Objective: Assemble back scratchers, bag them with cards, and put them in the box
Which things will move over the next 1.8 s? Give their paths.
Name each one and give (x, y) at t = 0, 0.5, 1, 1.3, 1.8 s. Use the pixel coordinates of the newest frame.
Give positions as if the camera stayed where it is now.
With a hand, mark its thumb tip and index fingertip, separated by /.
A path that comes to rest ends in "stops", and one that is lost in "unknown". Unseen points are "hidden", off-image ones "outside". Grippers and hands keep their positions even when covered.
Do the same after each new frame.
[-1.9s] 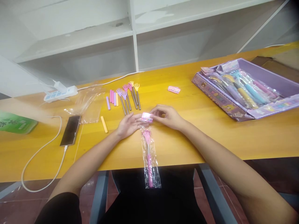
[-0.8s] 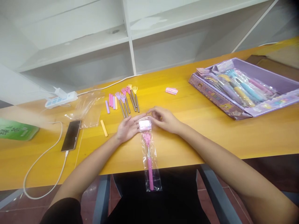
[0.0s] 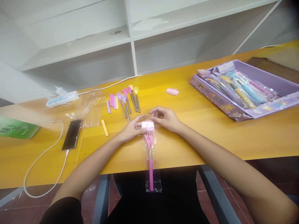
pink back scratcher in clear bag: (151, 161) (149, 156) stops
right hand: (149, 118)/(149, 115) (149, 123)/(149, 125) (151, 122)/(151, 125) (151, 124)/(141, 119) (151, 126)/(144, 129)

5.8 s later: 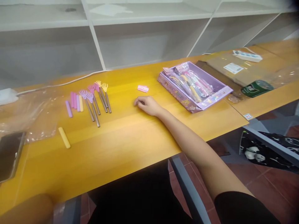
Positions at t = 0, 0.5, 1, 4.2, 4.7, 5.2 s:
purple handle sleeve: (78, 103) (78, 103) hidden (64, 107) (67, 105) (71, 107)
purple claw on telescopic metal rod: (94, 110) (94, 110) (94, 110) (94, 110) (94, 110) (92, 118)

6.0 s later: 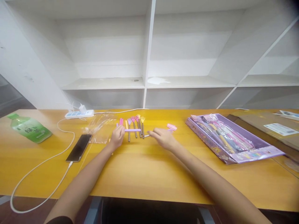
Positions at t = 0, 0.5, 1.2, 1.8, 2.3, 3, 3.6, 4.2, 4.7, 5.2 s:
purple handle sleeve: (132, 130) (139, 136) (139, 140) (143, 142) (137, 136) (135, 137) (140, 142) (140, 143) (139, 146) (141, 146)
purple claw on telescopic metal rod: (156, 134) (161, 140) (163, 141) (165, 142) (160, 135) (156, 136) (158, 140) (157, 142) (155, 144) (156, 144)
left hand: (123, 128)/(123, 134) (132, 132)/(131, 136) (139, 141)/(137, 142) (141, 143)/(143, 143) (136, 138)/(135, 138) (136, 138)/(135, 138) (142, 143)/(142, 142) (143, 145)/(143, 144) stops
right hand: (152, 137)/(148, 136) (152, 141)/(155, 142) (153, 141)/(156, 142) (152, 144)/(154, 144) (166, 131)/(170, 137) (164, 130)/(167, 137) (164, 132)/(165, 141) (162, 135)/(163, 143) (161, 136)/(162, 144) (160, 137)/(162, 145)

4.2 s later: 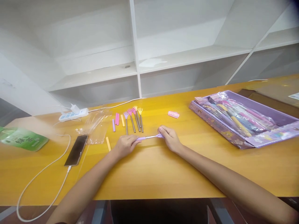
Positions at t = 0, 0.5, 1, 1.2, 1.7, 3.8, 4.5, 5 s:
purple claw on telescopic metal rod: (155, 136) (152, 138) (153, 139) (153, 139) (152, 138) (172, 151) (155, 165) (161, 157)
left hand: (140, 141)/(140, 139) (140, 142)/(141, 140) (141, 143)/(142, 141) (142, 143)/(142, 141) (141, 141)/(139, 141) (104, 157)/(107, 157) (147, 168)/(144, 169) (131, 158)/(129, 160)
right hand: (159, 127)/(162, 136) (158, 129)/(162, 137) (157, 129)/(161, 138) (157, 130)/(161, 138) (151, 136)/(152, 139) (242, 142)/(237, 146) (164, 161)/(166, 170) (186, 154)/(183, 160)

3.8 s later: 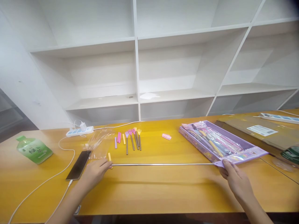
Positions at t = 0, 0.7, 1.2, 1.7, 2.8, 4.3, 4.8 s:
purple claw on telescopic metal rod: (166, 164) (153, 176) (158, 170) (165, 168) (151, 178) (173, 188) (175, 183)
left hand: (112, 166)/(113, 167) (145, 179)/(143, 182) (132, 171)/(130, 173) (105, 165)/(103, 168) (149, 179)/(145, 181) (104, 184)/(100, 188) (100, 174)/(98, 180)
right hand: (215, 159)/(215, 165) (159, 172)/(161, 182) (176, 167)/(175, 174) unknown

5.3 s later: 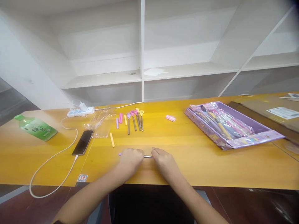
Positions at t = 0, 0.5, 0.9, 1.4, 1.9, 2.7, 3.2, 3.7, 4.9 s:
purple handle sleeve: (129, 155) (138, 147) (145, 141) (161, 144) (161, 144) (165, 151) (162, 149) stops
purple claw on telescopic metal rod: (150, 157) (156, 150) (151, 128) (168, 128) (169, 128) (163, 128) stops
clear plastic bag: hidden hidden hidden hidden (102, 123) (157, 122) (152, 124) (153, 130) (153, 130)
left hand: (136, 156)/(139, 157) (147, 156)/(145, 154) (150, 143)/(150, 142) (104, 135)/(109, 127) (109, 132)/(111, 132) (147, 143)/(154, 142) (149, 139)/(149, 134) (148, 138)/(147, 137) (149, 140)/(147, 139)
right hand: (156, 151)/(155, 157) (160, 147)/(162, 148) (154, 131)/(151, 132) (166, 125)/(166, 131) (166, 126)/(167, 131) (157, 130)/(158, 131) stops

